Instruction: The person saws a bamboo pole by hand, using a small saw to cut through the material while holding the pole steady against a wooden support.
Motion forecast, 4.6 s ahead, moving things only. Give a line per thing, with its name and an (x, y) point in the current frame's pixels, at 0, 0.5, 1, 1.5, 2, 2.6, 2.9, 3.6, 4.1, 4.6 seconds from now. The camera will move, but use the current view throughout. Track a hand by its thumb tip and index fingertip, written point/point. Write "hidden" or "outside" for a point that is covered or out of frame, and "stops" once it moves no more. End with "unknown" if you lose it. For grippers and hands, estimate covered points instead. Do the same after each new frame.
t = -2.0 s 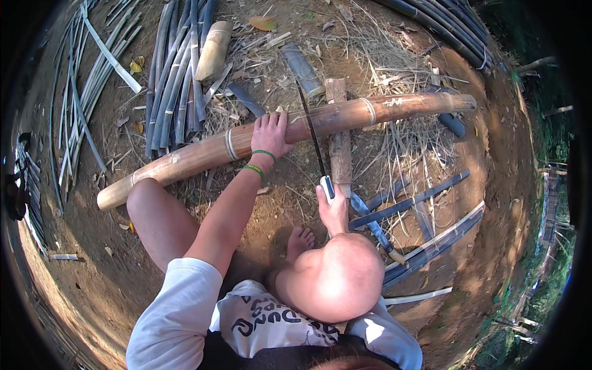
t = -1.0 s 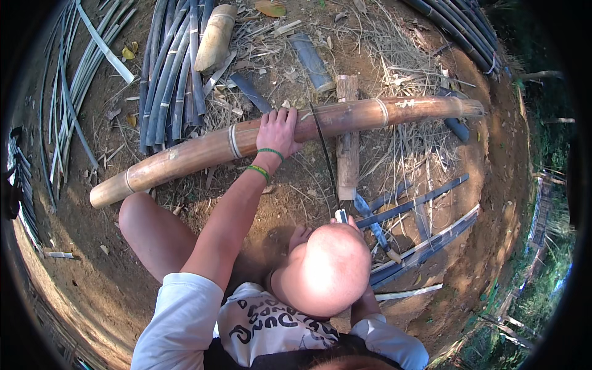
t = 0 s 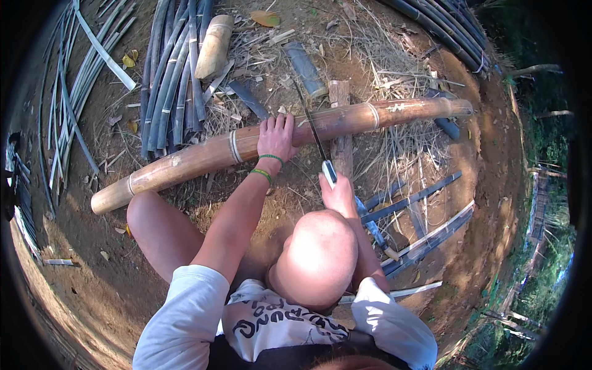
hand saw with white and black handle: (326, 161) (319, 147) (321, 138) (317, 121) (318, 131) (318, 132) (327, 169) (330, 179) (319, 148) (322, 145)
right hand: (323, 177)/(328, 180) (319, 167)/(326, 173) (315, 158)/(322, 164) (313, 145)/(319, 150) (316, 150)/(322, 155) (316, 154)/(322, 159) (321, 178)/(327, 181) (324, 192)/(330, 196) (317, 168)/(323, 174) (323, 167)/(329, 172)

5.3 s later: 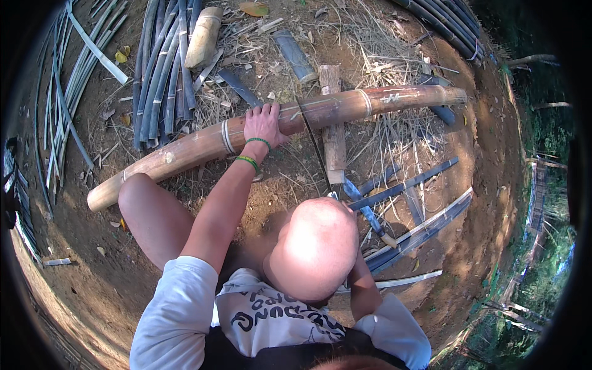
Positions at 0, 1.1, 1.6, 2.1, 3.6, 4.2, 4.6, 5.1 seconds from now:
hand saw with white and black handle: (330, 189) (332, 149) (327, 182) (326, 182) (329, 185) (330, 201) (317, 154) (316, 153)
left hand: (282, 140)/(275, 106) (279, 136)/(278, 99) (279, 134)/(271, 103) (289, 150)/(277, 114) (290, 148)/(278, 115) stops
right hand: (322, 196)/(326, 201) (321, 159)/(324, 160) (320, 194)/(327, 190) (320, 195)/(329, 188) (324, 186)/(326, 190) (322, 194)/(325, 199) (312, 168)/(319, 173) (311, 168)/(317, 173)

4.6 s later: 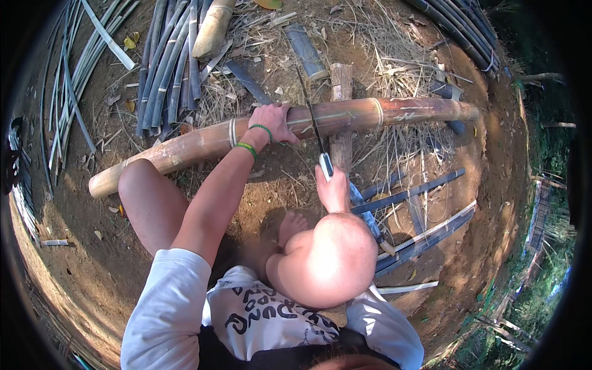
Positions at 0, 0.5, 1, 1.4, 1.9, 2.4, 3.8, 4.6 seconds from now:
hand saw with white and black handle: (323, 154) (321, 153) (313, 140) (312, 124) (354, 135) (347, 94) (346, 63) (323, 167)
thick brown bamboo pole: (299, 121) (298, 119) (294, 117) (297, 116) (298, 118) (294, 113) (293, 96) (288, 99)
left hand: (293, 143)/(283, 110) (293, 143)/(281, 111) (291, 138)/(281, 107) (293, 138)/(281, 108) (292, 142)/(282, 105) (300, 183)/(323, 166) (277, 118)/(287, 80) (279, 120)/(276, 81)
right hand: (316, 168)/(323, 174) (315, 168)/(322, 174) (312, 159)/(320, 164) (305, 135)/(311, 141) (341, 143)/(345, 142) (343, 108)/(351, 115) (339, 73)/(346, 79) (316, 180)/(324, 174)

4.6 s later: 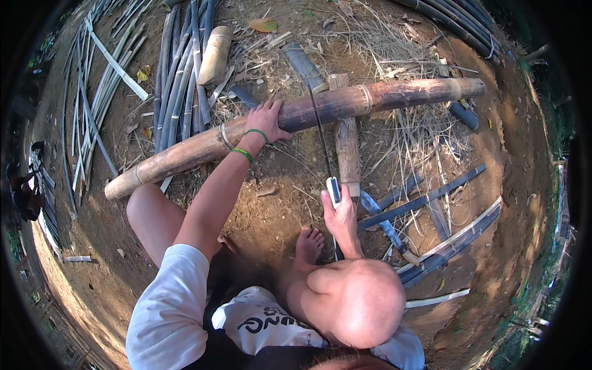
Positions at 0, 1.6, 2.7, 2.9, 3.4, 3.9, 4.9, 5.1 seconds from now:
hand saw with white and black handle: (331, 178) (327, 185) (323, 174) (320, 161) (310, 140) (324, 153) (330, 178) (329, 173)
left hand: (287, 137)/(280, 100) (292, 129)/(283, 97) (294, 139)/(294, 107) (293, 139)/(293, 107) (292, 140)/(291, 107) (294, 114)/(279, 106) (296, 116)/(281, 118) (298, 117)/(283, 116)
right hand: (324, 191)/(333, 185) (322, 197)/(331, 191) (320, 190)/(329, 189) (316, 177)/(326, 176) (308, 157)/(316, 157) (316, 166)/(325, 169) (326, 194)/(336, 193) (325, 188)/(335, 190)

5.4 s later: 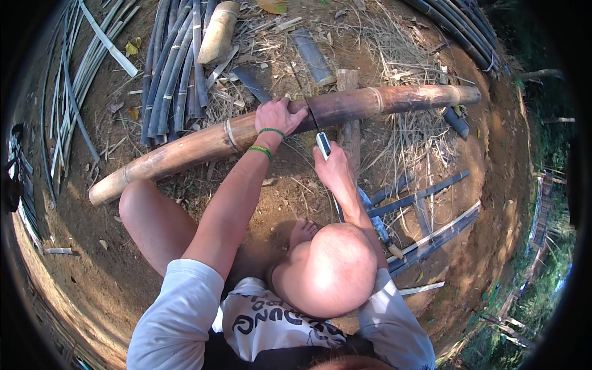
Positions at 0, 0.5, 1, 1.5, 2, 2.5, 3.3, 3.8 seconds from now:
hand saw with white and black handle: (320, 133) (330, 163) (320, 119) (335, 168) (316, 124) (313, 117) (330, 164) (332, 169)
left hand: (303, 110)/(286, 104) (304, 112)/(286, 107) (299, 136)/(286, 104) stops
right hand: (316, 148)/(325, 150) (324, 174)/(333, 177) (315, 133)/(321, 139) (329, 183)/(336, 186) (314, 143)/(324, 148) (311, 138)/(320, 144) (322, 176)/(330, 181) (324, 177)/(331, 182)

